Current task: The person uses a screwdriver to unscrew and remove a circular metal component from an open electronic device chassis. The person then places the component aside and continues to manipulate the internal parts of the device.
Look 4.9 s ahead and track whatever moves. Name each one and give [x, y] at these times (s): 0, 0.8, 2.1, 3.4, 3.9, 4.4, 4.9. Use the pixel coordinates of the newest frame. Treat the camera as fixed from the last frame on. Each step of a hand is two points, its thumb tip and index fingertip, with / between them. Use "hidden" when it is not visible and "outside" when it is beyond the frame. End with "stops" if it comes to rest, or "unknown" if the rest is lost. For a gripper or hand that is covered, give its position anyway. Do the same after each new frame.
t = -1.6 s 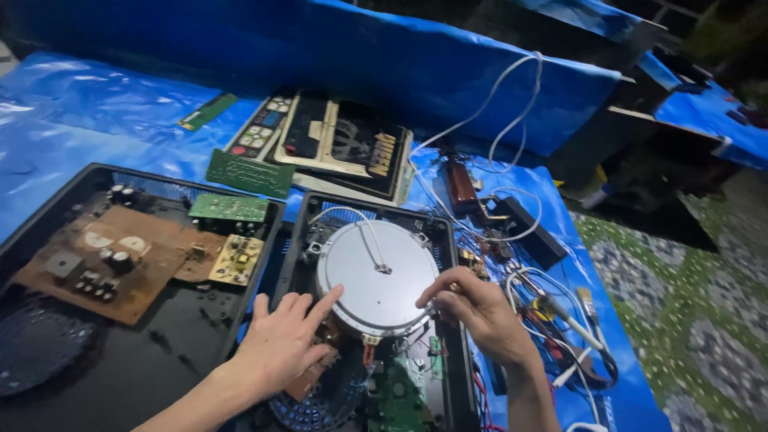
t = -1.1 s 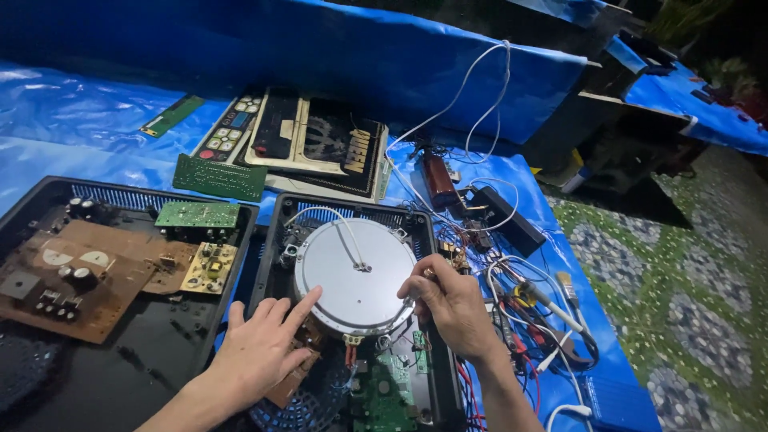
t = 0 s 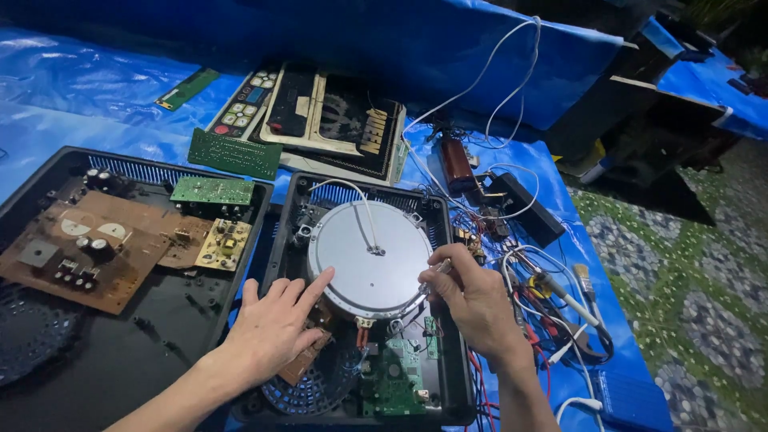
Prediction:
small clear-handled screwdriver: [433, 278] [428, 283] [434, 282] [431, 293] [432, 294] [435, 286] [437, 280]
right hand: [425, 276]/[427, 269] [426, 278]/[418, 259] [450, 287]/[436, 302] [434, 287]/[419, 290] [434, 289]/[418, 288] [444, 276]/[423, 260] [436, 278]/[429, 269]

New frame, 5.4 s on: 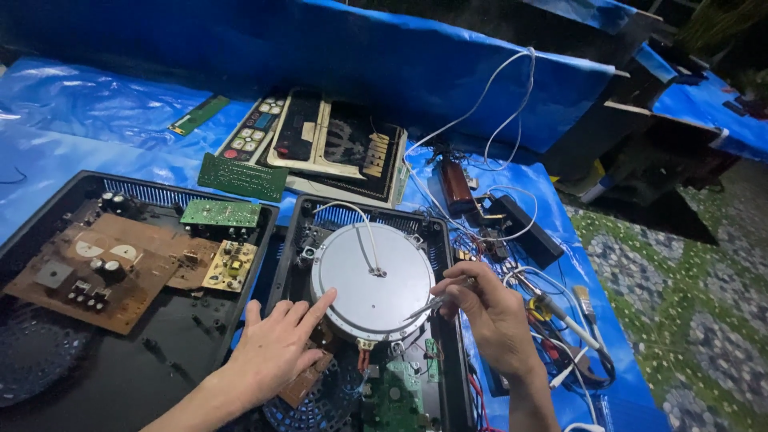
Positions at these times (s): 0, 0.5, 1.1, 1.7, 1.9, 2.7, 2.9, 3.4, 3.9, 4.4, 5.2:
small clear-handled screwdriver: [436, 302] [421, 292] [409, 297] [407, 306] [404, 317] [410, 317] [410, 319] [411, 318] [430, 308] [440, 303] [462, 297]
left hand: [321, 352]/[329, 288] [321, 352]/[331, 289] [319, 354]/[331, 289] [324, 355]/[331, 289] [321, 353]/[331, 288] [323, 353]/[333, 289] [323, 352]/[333, 288] [323, 354]/[333, 289] [322, 355]/[330, 290] [319, 357]/[325, 292] [331, 310]/[328, 254]
right hand: [449, 289]/[444, 278] [440, 286]/[432, 270] [425, 293]/[418, 273] [413, 304]/[413, 281] [409, 318]/[407, 295] [416, 319]/[416, 295] [414, 319]/[413, 296] [415, 319]/[413, 296] [436, 308]/[442, 285] [448, 300]/[448, 276] [456, 310]/[451, 272]

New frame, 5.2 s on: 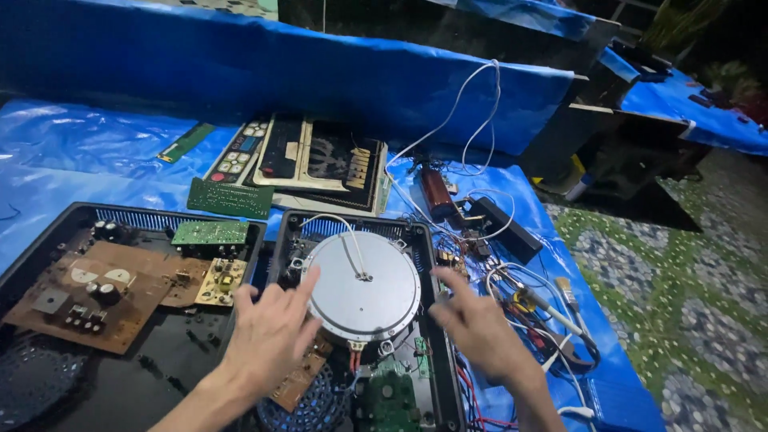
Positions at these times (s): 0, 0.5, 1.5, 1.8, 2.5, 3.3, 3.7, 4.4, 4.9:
small clear-handled screwdriver: [442, 294] [423, 290] [413, 309] [413, 308] [414, 307] [414, 309] [416, 307] [431, 275] [435, 272]
left hand: [318, 316]/[311, 263] [312, 365]/[327, 309] [313, 364]/[326, 308] [315, 361]/[327, 304] [315, 362]/[327, 304] [316, 363]/[327, 308] stops
right hand: [436, 306]/[430, 272] [421, 281]/[417, 283] [413, 302]/[405, 299] [419, 305]/[406, 303] [424, 304]/[408, 300] [411, 304]/[405, 302] [412, 303]/[409, 302] [438, 267]/[434, 262] [442, 260]/[437, 261]

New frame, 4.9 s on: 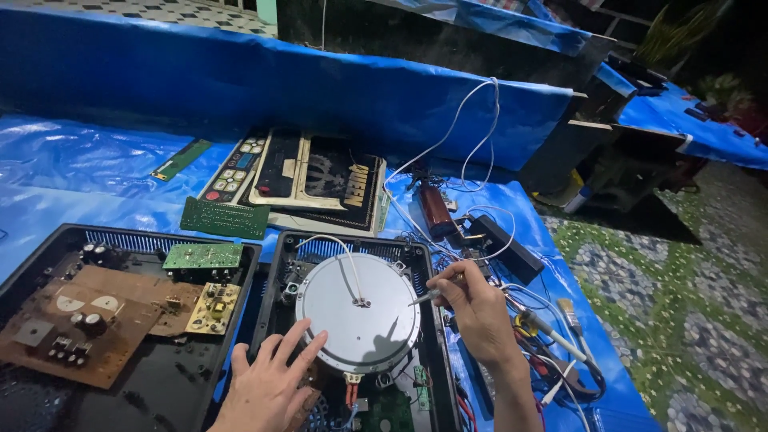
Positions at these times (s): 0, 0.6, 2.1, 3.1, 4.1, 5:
small clear-handled screwdriver: [433, 294] [430, 295] [412, 310] [417, 313] [416, 330] [411, 332]
right hand: [441, 282]/[435, 282] [435, 284]/[431, 284] [419, 300]/[414, 296] [421, 302]/[419, 298] [417, 316]/[413, 320] [408, 324]/[409, 327]

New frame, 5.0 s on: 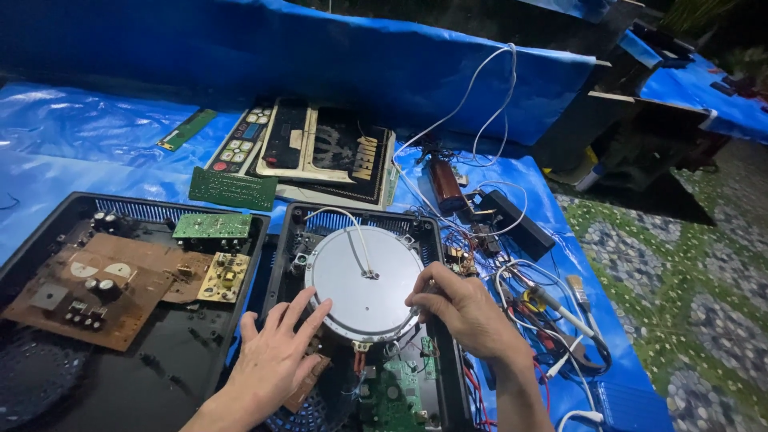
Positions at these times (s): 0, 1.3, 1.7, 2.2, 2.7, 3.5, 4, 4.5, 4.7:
small clear-handled screwdriver: [418, 307] [405, 314] [405, 316] [402, 313] [394, 320] [394, 320] [416, 300] [457, 286] [448, 288]
right hand: [415, 299]/[416, 302] [408, 303]/[401, 304] [406, 305]/[403, 304] [396, 309]/[392, 303] [396, 313]/[383, 302] [388, 314]/[385, 305] [421, 287]/[419, 280] [453, 270]/[455, 250] [443, 274]/[444, 253]

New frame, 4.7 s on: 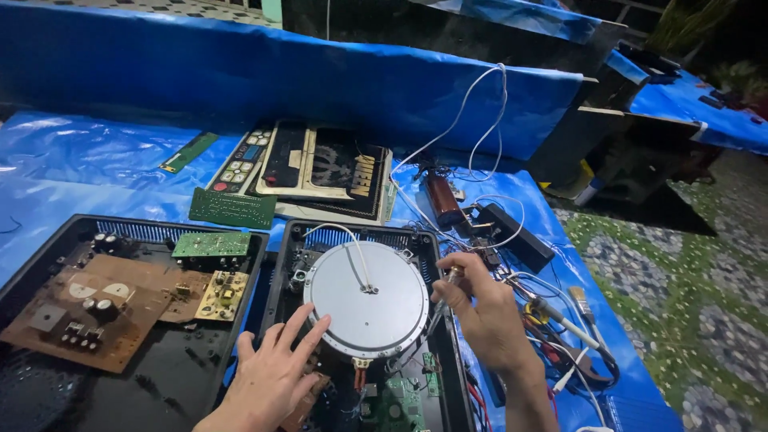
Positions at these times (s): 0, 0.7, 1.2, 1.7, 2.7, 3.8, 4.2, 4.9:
small clear-handled screwdriver: [443, 300] [421, 310] [419, 309] [430, 301] [418, 322] [398, 284] [448, 290] [455, 265]
left hand: [313, 377]/[325, 316] [312, 379]/[326, 317] [314, 378]/[327, 317] [314, 378]/[325, 318] [315, 378]/[325, 317] [352, 293]/[364, 294] [347, 295]/[350, 302] [316, 355]/[319, 337]
right hand: [437, 286]/[438, 265] [409, 298]/[406, 277] [404, 301]/[403, 283] [423, 291]/[422, 285] [419, 309]/[411, 312] [385, 286]/[385, 281] [378, 274]/[372, 275] [439, 255]/[433, 263]

